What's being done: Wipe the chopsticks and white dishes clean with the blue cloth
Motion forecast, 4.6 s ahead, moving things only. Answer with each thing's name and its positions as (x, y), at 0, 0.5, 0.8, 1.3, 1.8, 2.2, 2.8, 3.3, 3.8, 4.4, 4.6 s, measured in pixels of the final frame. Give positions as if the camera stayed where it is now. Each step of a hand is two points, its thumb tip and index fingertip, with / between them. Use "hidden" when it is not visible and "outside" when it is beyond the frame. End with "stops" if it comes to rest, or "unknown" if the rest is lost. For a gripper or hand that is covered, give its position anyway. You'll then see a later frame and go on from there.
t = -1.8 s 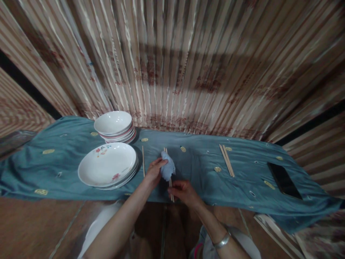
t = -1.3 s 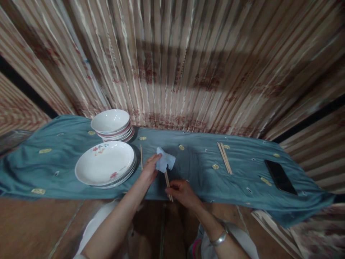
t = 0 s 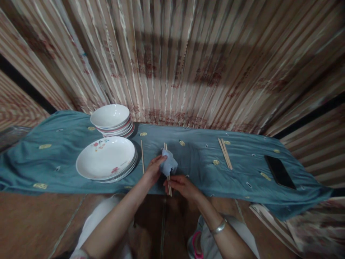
blue cloth: (169, 164) (171, 168) (177, 179) (179, 182) (182, 181) (183, 184) (183, 182) (184, 187) (184, 184) (186, 180) (185, 180)
pair of wooden chopsticks: (168, 171) (170, 166) (177, 175) (180, 178) (180, 178) (187, 169) (182, 179) (191, 168) (184, 176) stops
left hand: (169, 156)/(168, 157) (174, 163)/(172, 164) (182, 172)/(179, 173) (184, 176)/(181, 176) (186, 173)/(184, 172) (187, 177)/(185, 178) (187, 173)/(186, 174) (190, 179)/(186, 183) (187, 175)/(186, 177) (187, 171)/(186, 171) (187, 171)/(186, 166)
right hand: (167, 182)/(164, 187) (181, 170)/(179, 176) (186, 159)/(182, 161) (184, 158)/(180, 159) (181, 159)/(179, 161) (190, 153)/(188, 156) (186, 160)/(183, 158) (197, 152)/(195, 152) (189, 157)/(187, 156) (185, 159)/(184, 157) (185, 158)/(184, 157)

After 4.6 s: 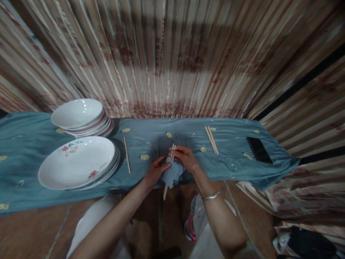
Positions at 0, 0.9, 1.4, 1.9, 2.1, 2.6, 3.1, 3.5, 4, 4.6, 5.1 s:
blue cloth: (172, 173) (173, 177) (172, 172) (172, 177) (175, 183) (172, 179) (172, 182) (172, 186) (171, 179) (172, 188) (172, 178)
pair of wooden chopsticks: (169, 171) (172, 166) (167, 173) (171, 171) (178, 163) (170, 172) (175, 163) (179, 161) (170, 172) (179, 161) (169, 175)
left hand: (174, 163)/(173, 159) (174, 167)/(172, 169) (171, 161)/(171, 163) (175, 167)/(173, 169) (175, 172)/(176, 175) (173, 170)/(174, 170) (175, 172)/(175, 172) (175, 177)/(175, 178) (173, 171)/(173, 171) (175, 178)/(175, 180) (173, 170)/(174, 170)
right hand: (170, 151)/(170, 150) (175, 148)/(174, 146) (169, 153)/(168, 151) (174, 150)/(173, 149) (181, 145)/(181, 144) (172, 150)/(173, 150) (176, 146)/(178, 148) (184, 142)/(185, 144) (173, 151)/(172, 149) (184, 145)/(184, 144) (172, 154)/(170, 152)

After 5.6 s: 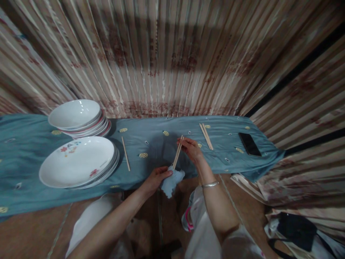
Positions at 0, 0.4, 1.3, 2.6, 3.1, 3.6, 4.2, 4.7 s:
blue cloth: (172, 181) (171, 172) (171, 172) (168, 172) (168, 172) (167, 173) (172, 180) (168, 178)
pair of wooden chopsticks: (176, 158) (172, 150) (199, 134) (208, 136) (206, 136) (202, 135) hidden hidden
left hand: (174, 172)/(175, 174) (171, 164)/(171, 165) (172, 164)/(171, 166) (169, 163)/(168, 166) (170, 163)/(169, 167) (169, 165)/(167, 168) (167, 162)/(170, 165) (161, 160)/(163, 159)
right hand: (180, 140)/(179, 140) (170, 150)/(169, 151) (193, 135)/(192, 139) (208, 135)/(213, 136) unknown

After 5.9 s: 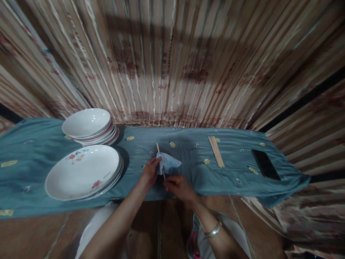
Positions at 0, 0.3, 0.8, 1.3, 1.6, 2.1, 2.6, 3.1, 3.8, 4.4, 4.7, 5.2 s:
blue cloth: (168, 163) (159, 158) (173, 168) (161, 159) (158, 158) (172, 168) (159, 159) (172, 169) (179, 189) (180, 197) stops
single wooden chopstick: (162, 166) (158, 177) (166, 161) (158, 173) (157, 178) (165, 163) (157, 176) (166, 164) (177, 176) (187, 168) (180, 172) (183, 171)
left hand: (165, 158)/(162, 160) (155, 151)/(154, 153) (169, 163)/(167, 167) (158, 153)/(156, 155) (154, 152)/(154, 153) (169, 163)/(167, 166) (156, 154)/(155, 154) (169, 164)/(167, 166) (180, 180)/(178, 184) (181, 187)/(179, 193) (179, 185)/(177, 189) (179, 186)/(178, 192)
right hand: (165, 183)/(165, 192) (160, 194)/(161, 202) (166, 177)/(166, 186) (159, 190)/(160, 196) (158, 194)/(159, 198) (167, 179)/(166, 186) (159, 192)/(159, 198) (166, 181)/(166, 189) (181, 162)/(179, 164) (191, 155)/(191, 159) (183, 161)/(181, 161) (186, 158)/(186, 162)

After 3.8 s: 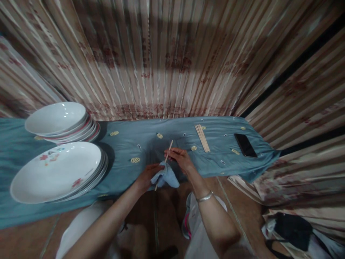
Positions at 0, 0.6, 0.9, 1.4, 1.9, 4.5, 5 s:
blue cloth: (167, 176) (167, 184) (166, 181) (166, 183) hidden (165, 171) (152, 173)
single wooden chopstick: (164, 165) (173, 156) (166, 161) (170, 159) (166, 153) (202, 136) hidden
left hand: (166, 167)/(165, 172) (168, 174)/(167, 180) (165, 172)/(165, 177) (166, 173)/(166, 180) unknown
right hand: (167, 151)/(165, 154) (176, 143)/(177, 148) (168, 149)/(167, 150) (172, 147)/(172, 151) (163, 160)/(162, 162) (199, 141)/(202, 139) (152, 165)/(150, 167)

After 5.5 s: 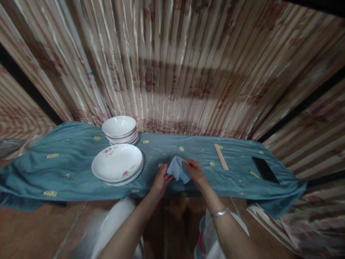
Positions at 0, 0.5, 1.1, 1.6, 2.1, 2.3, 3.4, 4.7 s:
blue cloth: (178, 170) (165, 179) (146, 184) (142, 187) (140, 189) (140, 189) (202, 194) (177, 154)
white floral plate: (117, 163) (117, 163) (117, 163) (117, 162) (113, 161) (110, 163) (180, 164) (180, 167)
left hand: (168, 163)/(170, 165) (140, 183)/(132, 166) (108, 171)/(97, 162) (108, 171)/(93, 161) (104, 173)/(87, 159) (97, 174)/(81, 159) (170, 172)/(170, 169) (173, 172)/(166, 159)
right hand: (182, 162)/(180, 163) (165, 167)/(160, 165) (136, 166)/(137, 157) (135, 168)/(138, 157) (133, 170)/(139, 158) (132, 170)/(138, 159) (196, 169)/(193, 173) (177, 160)/(176, 149)

